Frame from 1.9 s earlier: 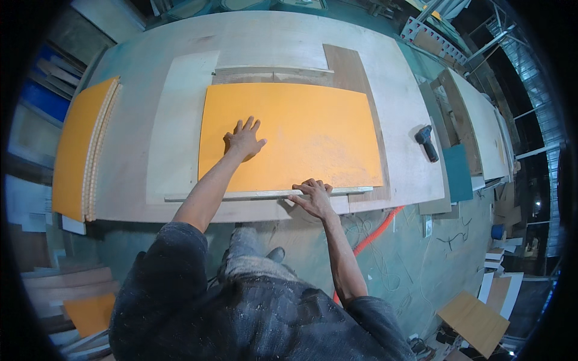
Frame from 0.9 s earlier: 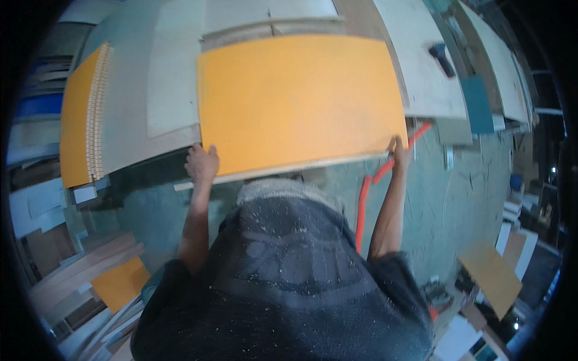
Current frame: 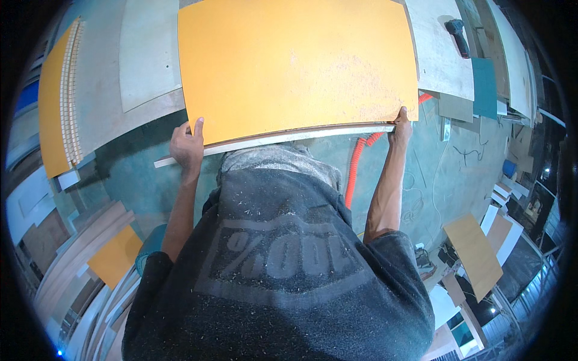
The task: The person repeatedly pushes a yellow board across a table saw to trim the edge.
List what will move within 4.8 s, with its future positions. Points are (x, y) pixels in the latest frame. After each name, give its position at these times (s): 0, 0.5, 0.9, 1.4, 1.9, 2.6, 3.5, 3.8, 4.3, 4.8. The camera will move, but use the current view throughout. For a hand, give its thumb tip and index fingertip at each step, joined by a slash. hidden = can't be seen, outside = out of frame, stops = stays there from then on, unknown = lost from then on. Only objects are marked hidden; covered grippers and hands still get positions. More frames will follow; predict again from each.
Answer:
yellow board: (299, 61) (299, 63) (299, 63) (296, 61) (298, 58) (296, 10) outside outside outside (295, 32)
wooden saw sled with fences: (280, 137) (280, 138) (278, 139) (278, 138) (281, 136) (280, 86) outside outside outside (276, 113)
left hand: (200, 120)/(191, 124) (197, 119)/(191, 131) (198, 120)/(193, 130) (195, 123)/(192, 132) (240, 66)/(227, 43) (256, 18)/outside outside outside outside (263, 43)/(250, 18)
right hand: (406, 106)/(400, 103) (403, 107)/(399, 102) (403, 108)/(396, 103) (401, 108)/(395, 102) (341, 129)/(352, 114) (310, 87)/(303, 70) outside outside outside (308, 105)/(307, 104)

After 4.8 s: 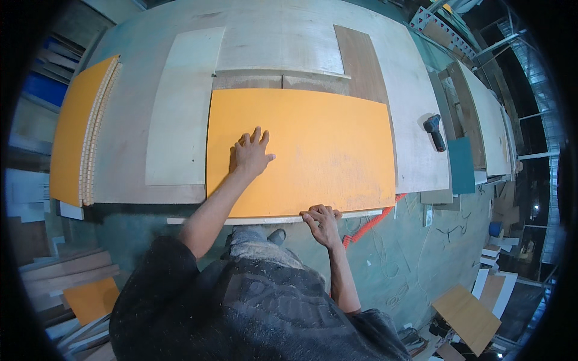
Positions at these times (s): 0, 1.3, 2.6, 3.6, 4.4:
yellow board: (301, 152) (305, 164) (306, 166) (305, 126) (300, 62)
wooden saw sled with fences: (279, 220) (277, 230) (279, 231) (282, 192) (281, 105)
left hand: (273, 157)/(266, 131) (219, 209)/(213, 210) (219, 213)/(215, 216) (269, 128)/(265, 106) (271, 59)/(268, 46)
right hand: (305, 216)/(304, 215) (386, 204)/(381, 200) (386, 206)/(380, 202) (306, 196)/(305, 183) (303, 107)/(302, 100)

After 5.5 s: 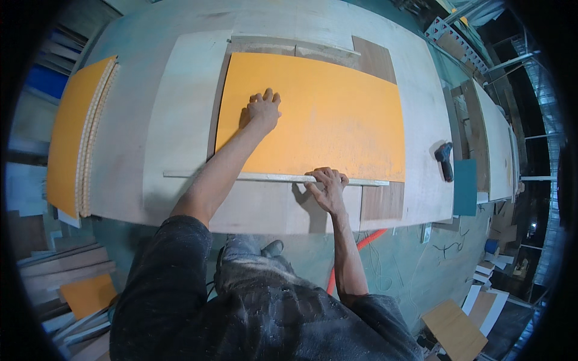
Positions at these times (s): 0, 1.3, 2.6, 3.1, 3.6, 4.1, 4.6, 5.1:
yellow board: (312, 116) (311, 199) (313, 203) (314, 205) (318, 201) (317, 207) (322, 167) (320, 126)
wooden saw sled with fences: (282, 178) (275, 256) (277, 262) (278, 263) (279, 261) (279, 266) (283, 230) (287, 187)
left hand: (278, 114)/(276, 94) (228, 237)/(214, 233) (232, 242)/(219, 235) (231, 242)/(220, 239) (229, 242)/(220, 241) (272, 205)/(272, 180) (279, 165)/(276, 140) (282, 121)/(280, 100)
right hand: (306, 186)/(311, 176) (378, 236)/(377, 231) (384, 240)/(378, 236) (384, 242)/(379, 238) (384, 240)/(382, 235) (298, 271)/(304, 256) (304, 236)/(307, 220) (307, 192)/(311, 175)

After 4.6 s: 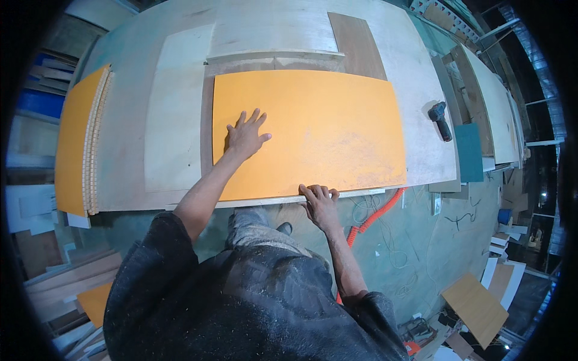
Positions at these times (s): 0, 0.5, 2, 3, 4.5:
yellow board: (310, 132) (303, 94) (297, 45) (309, 166) (312, 164)
wooden saw sled with fences: (281, 199) (279, 156) (275, 93) (280, 232) (280, 230)
left hand: (268, 136)/(263, 114) (266, 96)/(262, 77) (269, 48)/(265, 35) (263, 184)/(255, 159) (229, 217)/(224, 218)
right hand: (303, 203)/(303, 186) (299, 158)/(300, 141) (296, 95)/(297, 85) (320, 228)/(326, 217) (388, 200)/(385, 196)

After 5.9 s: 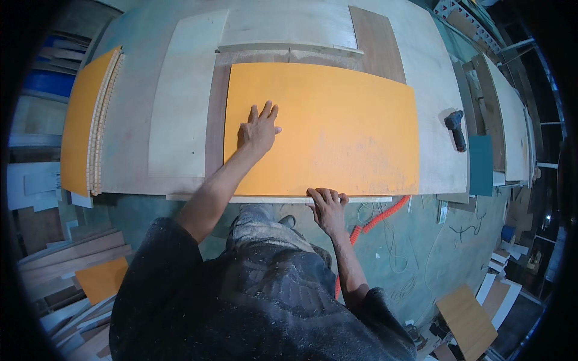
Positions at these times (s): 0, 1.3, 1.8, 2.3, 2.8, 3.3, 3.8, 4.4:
yellow board: (322, 129) (315, 17) (319, 48) (323, 146) (325, 165) (322, 166) (323, 168) (325, 170)
wooden saw sled with fences: (284, 199) (288, 54) (287, 102) (285, 217) (285, 233) stops
left hand: (279, 130)/(274, 107) (285, 14)/(282, 3) (283, 49)/(281, 35) (278, 149)/(274, 125) (277, 168)/(273, 144) (238, 214)/(223, 208) (236, 218)/(227, 207) (232, 221)/(231, 211)
right hand: (309, 205)/(312, 190) (313, 54)/(315, 49) (313, 100)/(314, 98) (310, 218)/(309, 211) (308, 235)/(309, 228) (397, 208)/(391, 205) stops

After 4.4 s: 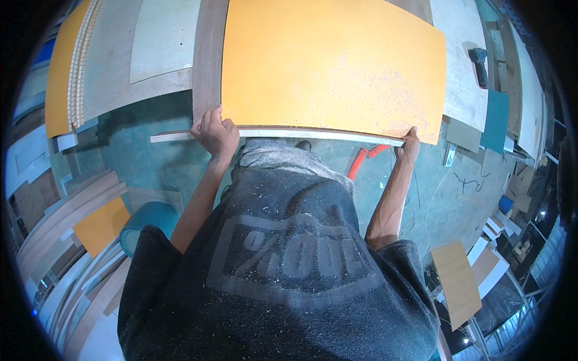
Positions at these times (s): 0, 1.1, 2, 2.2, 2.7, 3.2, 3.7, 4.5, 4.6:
yellow board: (336, 65) (339, 61) (343, 9) outside outside outside outside (345, 58) (346, 59)
wooden saw sled with fences: (285, 134) (298, 131) (291, 72) (293, 42) outside outside outside (287, 132) (287, 133)
left hand: (223, 121)/(221, 108) (225, 109)/(218, 102) (278, 5)/outside outside outside outside outside (278, 55)/(265, 32) (279, 57)/(265, 34)
right hand: (414, 127)/(407, 121) (411, 129)/(416, 132) (315, 78)/(320, 67) (317, 48)/(322, 40) outside outside outside (312, 137)/(316, 127) (312, 140)/(316, 129)

